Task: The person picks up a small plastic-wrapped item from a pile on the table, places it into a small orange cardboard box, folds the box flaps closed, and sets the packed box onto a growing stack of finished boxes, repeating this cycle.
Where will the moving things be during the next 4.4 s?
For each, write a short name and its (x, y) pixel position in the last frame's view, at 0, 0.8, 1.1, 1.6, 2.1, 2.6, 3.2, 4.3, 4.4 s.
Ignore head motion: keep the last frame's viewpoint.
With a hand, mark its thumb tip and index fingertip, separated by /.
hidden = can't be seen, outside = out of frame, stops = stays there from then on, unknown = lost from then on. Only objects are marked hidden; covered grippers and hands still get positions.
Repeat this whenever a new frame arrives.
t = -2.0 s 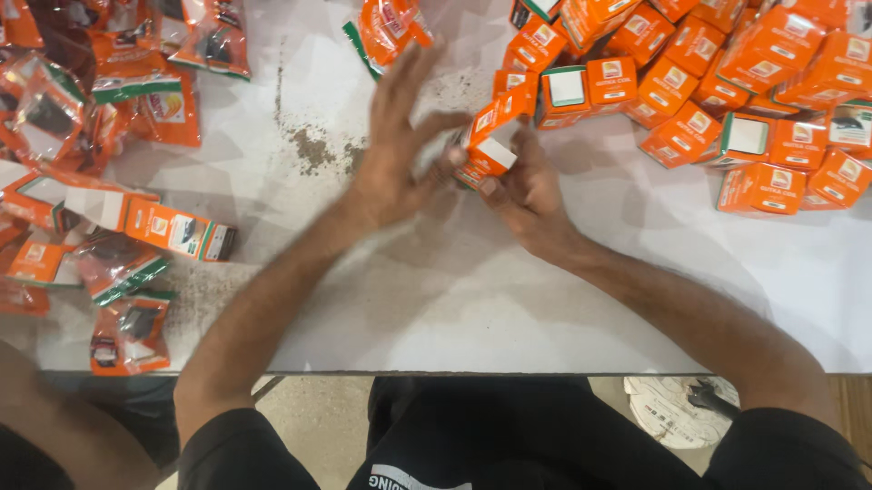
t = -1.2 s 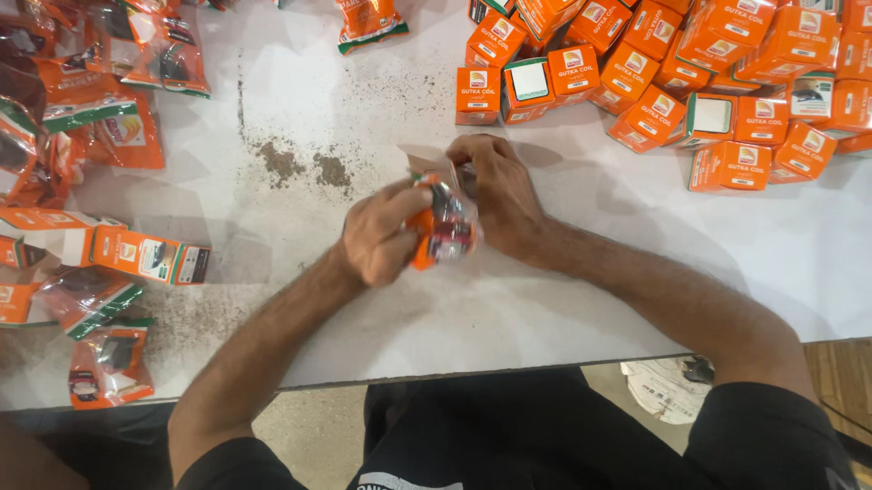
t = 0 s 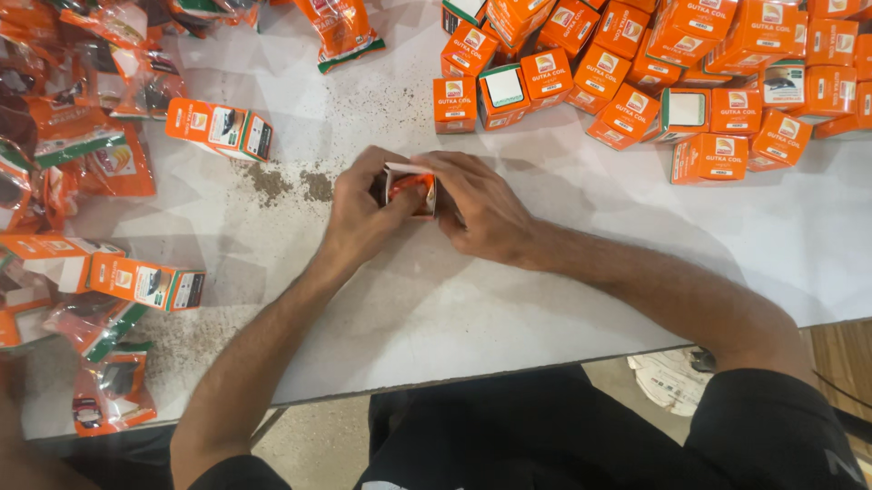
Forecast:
orange cardboard box: (410, 189) (406, 187) (411, 194) (415, 195) (510, 48) stops
orange cardboard box: (218, 129) (218, 129) (218, 129) (218, 129) (271, 131) (417, 177) (449, 185) (422, 188) (422, 189)
orange plastic pouch: (341, 31) (341, 31) (341, 31) (341, 31) (341, 31) (338, 30) (419, 192) (411, 199) (411, 199)
left hand: (420, 186)/(413, 172) (405, 183)/(403, 180) (403, 205)/(410, 177) (424, 241)/(410, 215) (291, 153)/(265, 97) (357, 53)/(353, 27) (442, 209)/(413, 197) (415, 177)/(416, 169) (418, 181)/(416, 172)
right hand: (445, 211)/(423, 155) (428, 222)/(420, 191) (433, 220)/(439, 187) (434, 224)/(433, 175) (415, 197)/(415, 156) (424, 204)/(424, 148) (430, 219)/(431, 171) (424, 232)/(423, 173) (422, 232)/(422, 176)

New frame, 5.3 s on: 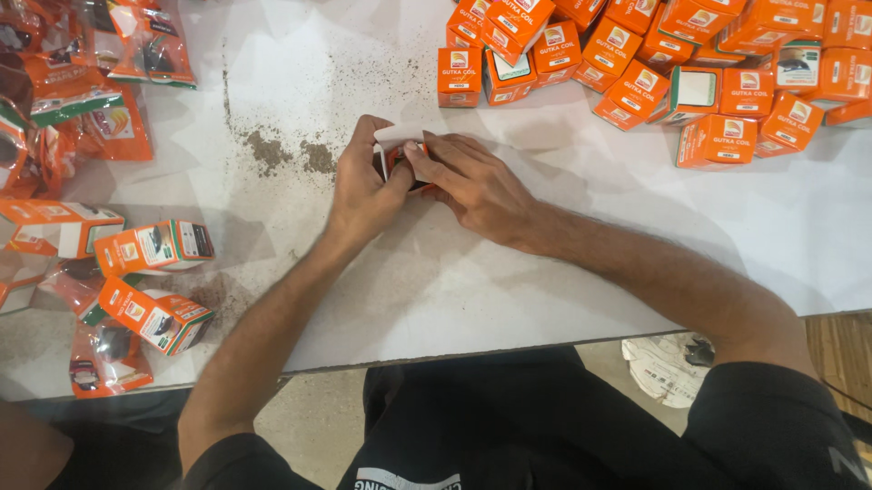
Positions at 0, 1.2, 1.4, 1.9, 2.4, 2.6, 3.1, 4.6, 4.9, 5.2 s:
orange cardboard box: (403, 161) (413, 170) (408, 161) (438, 100) stops
orange cardboard box: (154, 248) (154, 248) (154, 248) (286, 187) (394, 173) (401, 173) (412, 167) (396, 176) stops
orange plastic pouch: (154, 52) (154, 52) (154, 52) (154, 52) (199, 45) (295, 132) (389, 181) hidden hidden hidden
left hand: (404, 154)/(395, 136) (418, 210)/(418, 186) (384, 219)/(395, 180) (299, 212)/(270, 174) (224, 47)/(190, 3) (305, 129)/(299, 107) (403, 205)/(405, 172) (391, 187)/(393, 159) (399, 196)/(390, 181) (394, 209)/(387, 203)
right hand: (428, 197)/(408, 147) (427, 203)/(421, 144) (414, 185)/(397, 127) (395, 194)/(368, 157) (403, 208)/(394, 147) (408, 210)/(401, 155) (412, 211)/(405, 158) (416, 203)/(413, 169) (416, 205)/(421, 164) (411, 205)/(406, 151)

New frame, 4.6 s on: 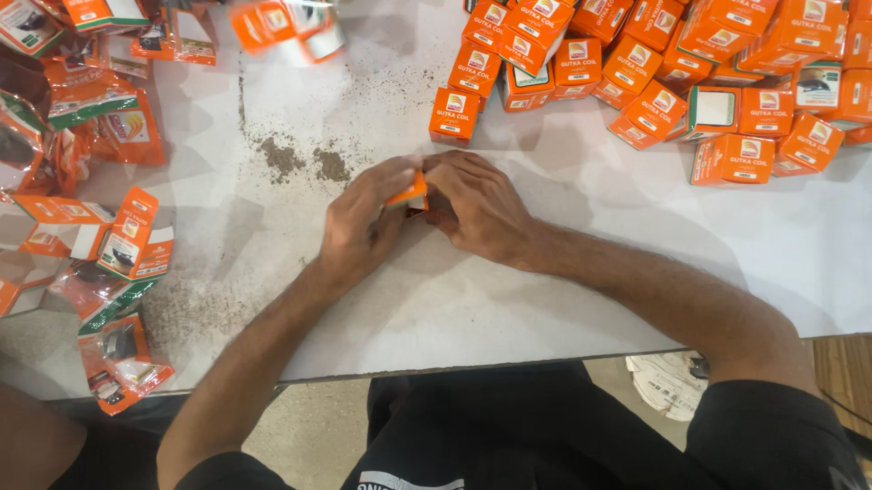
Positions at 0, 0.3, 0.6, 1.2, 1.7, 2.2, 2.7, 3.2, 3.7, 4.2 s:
orange cardboard box: (455, 116) (455, 116) (455, 116) (501, 62) (512, 73) stops
orange cardboard box: (411, 191) (412, 192) (415, 191) (563, 103) (575, 104) stops
orange cardboard box: (289, 27) (289, 27) (289, 27) (289, 27) (453, 113) (419, 175) (438, 164) (425, 169) (408, 171) (414, 172)
orange plastic pouch: (177, 34) (177, 34) (177, 34) (177, 34) (177, 34) (229, 31) (423, 175) (421, 172) (404, 172) hidden
left hand: (404, 200)/(408, 173) (412, 208)/(404, 194) (406, 221)/(400, 215) (518, 135)/(501, 57) (431, 135)/(433, 95) (255, 38)/outside (419, 201)/(416, 183) (419, 175)/(420, 156) (400, 177)/(411, 156) (408, 178)/(411, 150)
right hand: (428, 215)/(427, 183) (428, 217)/(435, 177) (423, 217)/(420, 164) (507, 193)/(519, 143) (462, 150)/(453, 114) (425, 206)/(425, 144) (434, 208)/(422, 153) (433, 205)/(427, 152) (432, 201)/(416, 157) (434, 201)/(433, 173)

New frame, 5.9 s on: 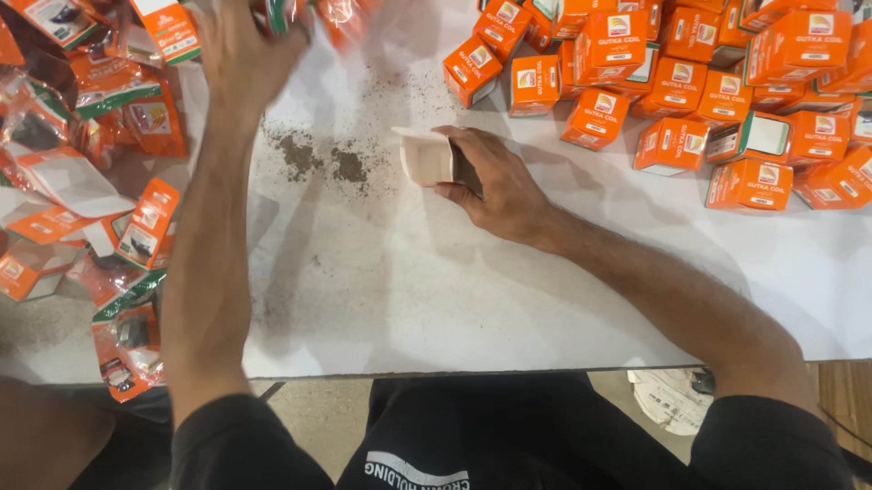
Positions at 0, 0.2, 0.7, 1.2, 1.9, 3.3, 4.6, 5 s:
orange cardboard box: (429, 158) (426, 164) (439, 172) (438, 169) (440, 174) (428, 183) (478, 92) (478, 92)
orange cardboard box: (168, 30) (168, 30) (168, 30) (168, 30) (168, 30) (168, 30) hidden (441, 157)
orange plastic pouch: (282, 16) (324, 124) (426, 183) (435, 173) (438, 179) hidden hidden hidden
orange plastic pouch: (347, 19) (347, 19) (347, 19) (347, 19) (347, 19) (347, 19) (347, 19) (386, 64)
left hand: (312, 30)/outside (334, 135)/(319, 106) (432, 207)/(424, 178) (431, 191)/(442, 175) (435, 171)/(423, 156) (415, 183)/(426, 158) unknown
right hand: (436, 191)/(441, 130) (433, 201)/(438, 145) (438, 216)/(437, 162) (440, 213)/(438, 165) (436, 211)/(441, 157) (441, 209)/(448, 189) (418, 229)/(425, 165) (439, 187)/(453, 125)

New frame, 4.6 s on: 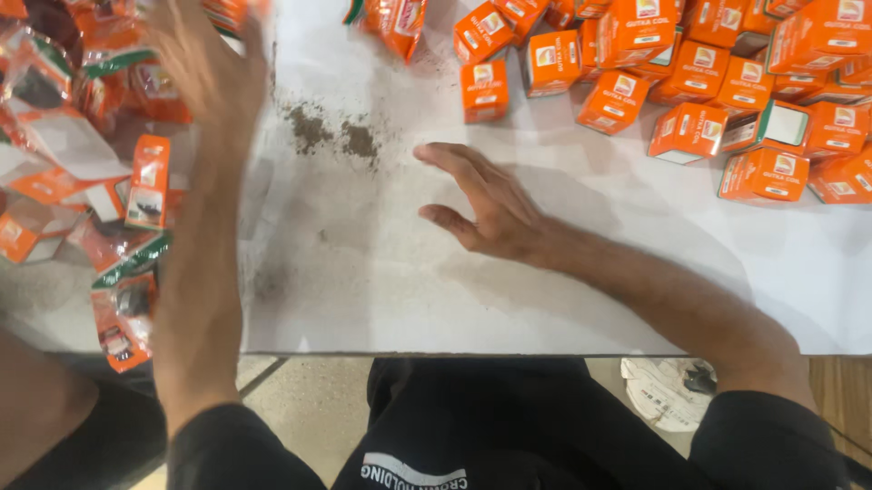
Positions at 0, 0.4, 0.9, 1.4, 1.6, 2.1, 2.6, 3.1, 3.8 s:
orange cardboard box: hidden (453, 132) (448, 157) (454, 162) (437, 156) (435, 162) (440, 168) (447, 163) hidden
orange cardboard box: (150, 184) (150, 184) (150, 184) (150, 184) (150, 184) (150, 184) (150, 184) (150, 184) (376, 204)
orange plastic pouch: (390, 23) (399, 32) (414, 210) (440, 166) (433, 160) (427, 163) hidden hidden hidden
right hand: (425, 208)/(436, 142) (448, 166)/(466, 102) (446, 201)/(446, 146) (442, 204)/(449, 141) (449, 201)/(454, 135) (445, 197)/(439, 154) (451, 193)/(464, 160) (454, 195)/(461, 147) (421, 254)/(423, 155)

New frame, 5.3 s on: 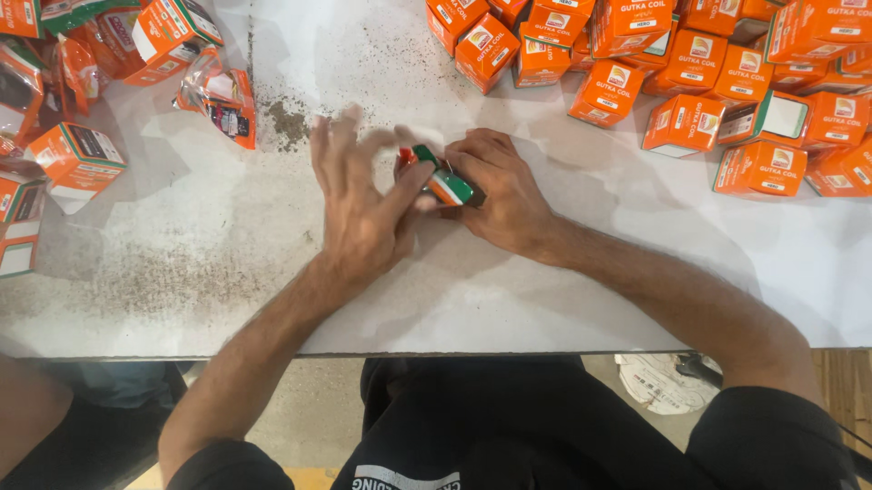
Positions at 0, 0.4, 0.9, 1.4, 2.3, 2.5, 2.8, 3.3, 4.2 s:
orange cardboard box: (443, 184) (423, 178) (421, 180) (426, 193) (508, 116) stops
orange cardboard box: (170, 38) (170, 38) (170, 38) (170, 38) (193, 35) (303, 73) (422, 194) (438, 184) (419, 169)
orange plastic pouch: (218, 98) (218, 98) (218, 98) (218, 98) (218, 98) (218, 98) (248, 104) (403, 212) (414, 175)
left hand: (431, 193)/(421, 171) (422, 175)/(402, 153) (400, 185)/(412, 169) (432, 212)/(425, 183) (206, 60)/outside (321, 87)/(292, 56) (275, 128)/(251, 84) (402, 193)/(367, 187) (419, 161)/(421, 153)
right hand: (438, 214)/(437, 156) (437, 213)/(449, 139) (432, 210)/(425, 171) (445, 207)/(453, 171) (430, 176)/(437, 145) (425, 181)/(417, 154) (433, 221)/(425, 164) (425, 218)/(435, 161) (436, 212)/(436, 158)

